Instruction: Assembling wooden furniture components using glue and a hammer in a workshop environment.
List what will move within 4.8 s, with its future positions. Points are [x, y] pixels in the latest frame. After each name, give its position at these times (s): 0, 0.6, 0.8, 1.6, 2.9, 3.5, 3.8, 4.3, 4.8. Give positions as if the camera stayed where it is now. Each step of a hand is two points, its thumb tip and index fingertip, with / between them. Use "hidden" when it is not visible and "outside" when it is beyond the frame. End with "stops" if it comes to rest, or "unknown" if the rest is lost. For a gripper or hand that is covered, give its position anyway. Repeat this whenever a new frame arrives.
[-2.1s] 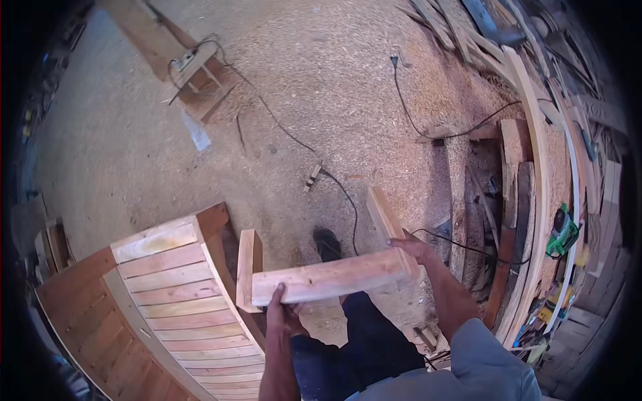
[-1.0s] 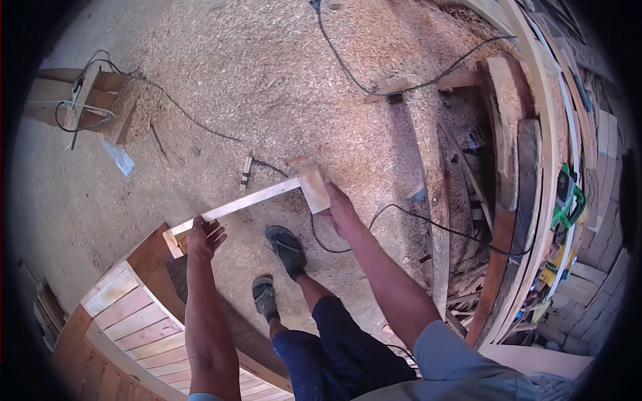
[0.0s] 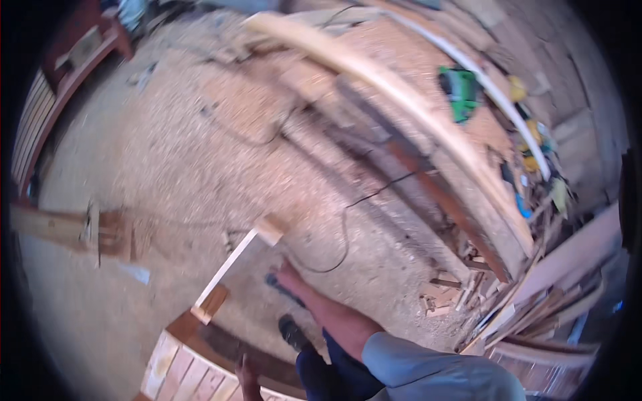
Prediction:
yellow glue jar: hidden [536, 160] [536, 160] [536, 160] [539, 159] [539, 161] [567, 191] [520, 229] [518, 221]
translucent round jar lid: hidden [538, 158] [538, 158] [538, 158] [541, 158] [542, 158] [570, 186] [522, 221] [525, 210]
thin wooden glue stick: hidden hidden hidden hidden [552, 205] [548, 206] [554, 193] [528, 210] [523, 203]
left hand: [243, 357]/[242, 354] [231, 378]/[229, 373] [263, 325]/[264, 325] [478, 189]/[467, 187] [539, 167]/[543, 164] [540, 160]/[545, 161] [567, 194]/[570, 183] [522, 222]/[513, 209] [529, 215]/[510, 205]
right hand: [264, 269]/[274, 254] [431, 315]/[432, 311] [477, 307]/[475, 308] [534, 203]/[532, 202] [549, 208]/[549, 205] [546, 208]/[542, 207] [557, 199]/[550, 192] [526, 220]/[520, 221] [521, 213]/[515, 215]

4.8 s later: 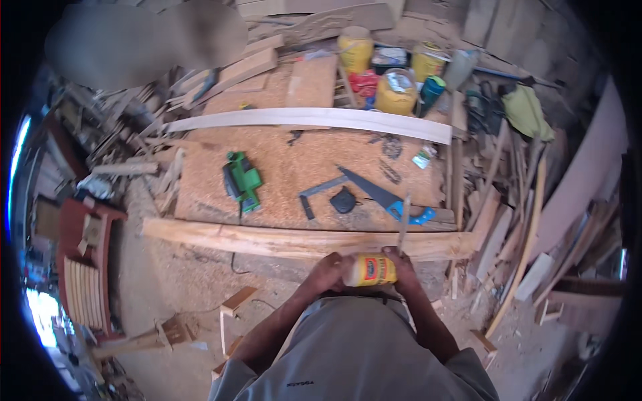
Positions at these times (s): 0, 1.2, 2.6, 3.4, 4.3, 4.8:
yellow glue jar: [372, 270] [357, 243] [381, 216] [379, 216] hidden hidden
translucent round jar lid: [350, 270] [351, 231] [329, 235] [326, 231] hidden hidden
thin wooden glue stick: [403, 227] [400, 235] [412, 232] [401, 249] [484, 340] [467, 388]
left hand: [361, 274]/[352, 256] [360, 247]/[355, 226] [332, 237]/[317, 220] [376, 236]/[374, 203] [368, 325]/[381, 304] [439, 316]/[444, 303]
right hand: [390, 250]/[386, 252] [382, 239]/[375, 237] [402, 238]/[405, 221] [404, 260]/[402, 253] [476, 354]/[474, 341] [466, 388]/[470, 384]

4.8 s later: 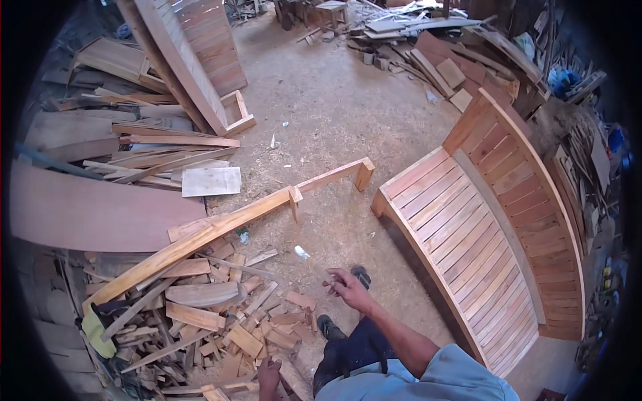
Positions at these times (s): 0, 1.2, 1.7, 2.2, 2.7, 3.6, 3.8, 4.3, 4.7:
thin wooden glue stick: [331, 278] [311, 226] [303, 225] [303, 227] [305, 224] [319, 216] [320, 209] [319, 209] [310, 220]
left hand: [281, 364]/[270, 358] [296, 196]/[294, 186] stops
right hand: [331, 285]/[325, 274] [312, 228]/[310, 223] [304, 226]/[302, 220] [302, 226]/[301, 219] [303, 222]/[302, 216] [318, 216]/[314, 212] [321, 210]/[316, 206] [318, 210]/[315, 206] [311, 223]/[311, 216]

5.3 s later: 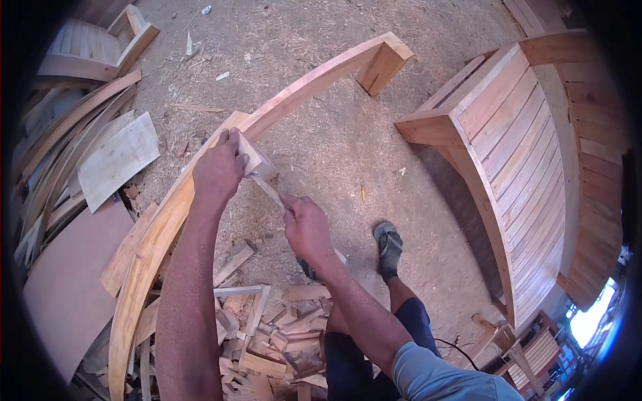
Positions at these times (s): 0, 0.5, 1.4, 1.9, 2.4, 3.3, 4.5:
wooden armrest frame with two legs: [311, 82] [314, 82] [300, 75] [299, 73] [306, 79] [307, 80] [255, 47]
thin wooden glue stick: [291, 212] [311, 194] [299, 147] [277, 199] [285, 221] [405, 279] [428, 281]
left hand: [241, 158]/[233, 131] [240, 157]/[232, 133] [230, 139]/[227, 120] [229, 142]/[224, 120] [234, 153]/[227, 126] [298, 172]/[294, 160] [345, 358]/[347, 351]
right hand: [285, 213]/[282, 196] [317, 203]/[304, 190] [307, 149]/[288, 146] [278, 201]/[271, 194] [270, 200]/[263, 202] [406, 272]/[400, 268] [425, 274]/[420, 263]

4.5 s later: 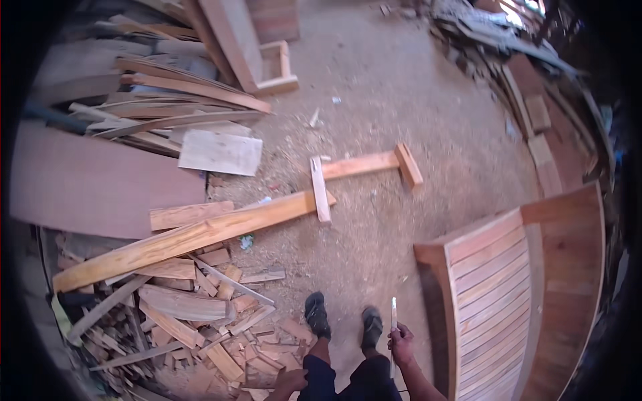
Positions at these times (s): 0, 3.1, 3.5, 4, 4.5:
thin wooden glue stick: [393, 336] outside outside outside outside
right hand: [393, 328]/[392, 324] outside outside outside outside

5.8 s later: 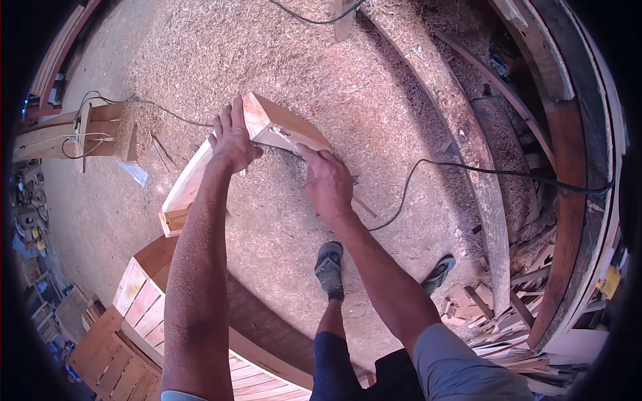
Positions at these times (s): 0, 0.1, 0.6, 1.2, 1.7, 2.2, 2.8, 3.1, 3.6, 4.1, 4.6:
wooden armrest frame with two legs: [203, 163] [205, 162] [200, 163] [200, 161] [199, 159] [200, 158] [204, 161] [207, 165] [216, 177] [228, 206] [272, 185]
thin wooden glue stick: [319, 168] [321, 172] [317, 172] [331, 159] [322, 174] [317, 166] [313, 169] [321, 172] [329, 197] [560, 322] hidden
right hand: [316, 168]/[307, 145] [314, 170]/[304, 148] [313, 180]/[311, 163] [323, 156]/[319, 139] [314, 172]/[316, 160] [310, 166]/[312, 159] [305, 164]/[300, 163] [315, 163]/[309, 164] [327, 205]/[325, 203] [554, 330]/[562, 305] unknown

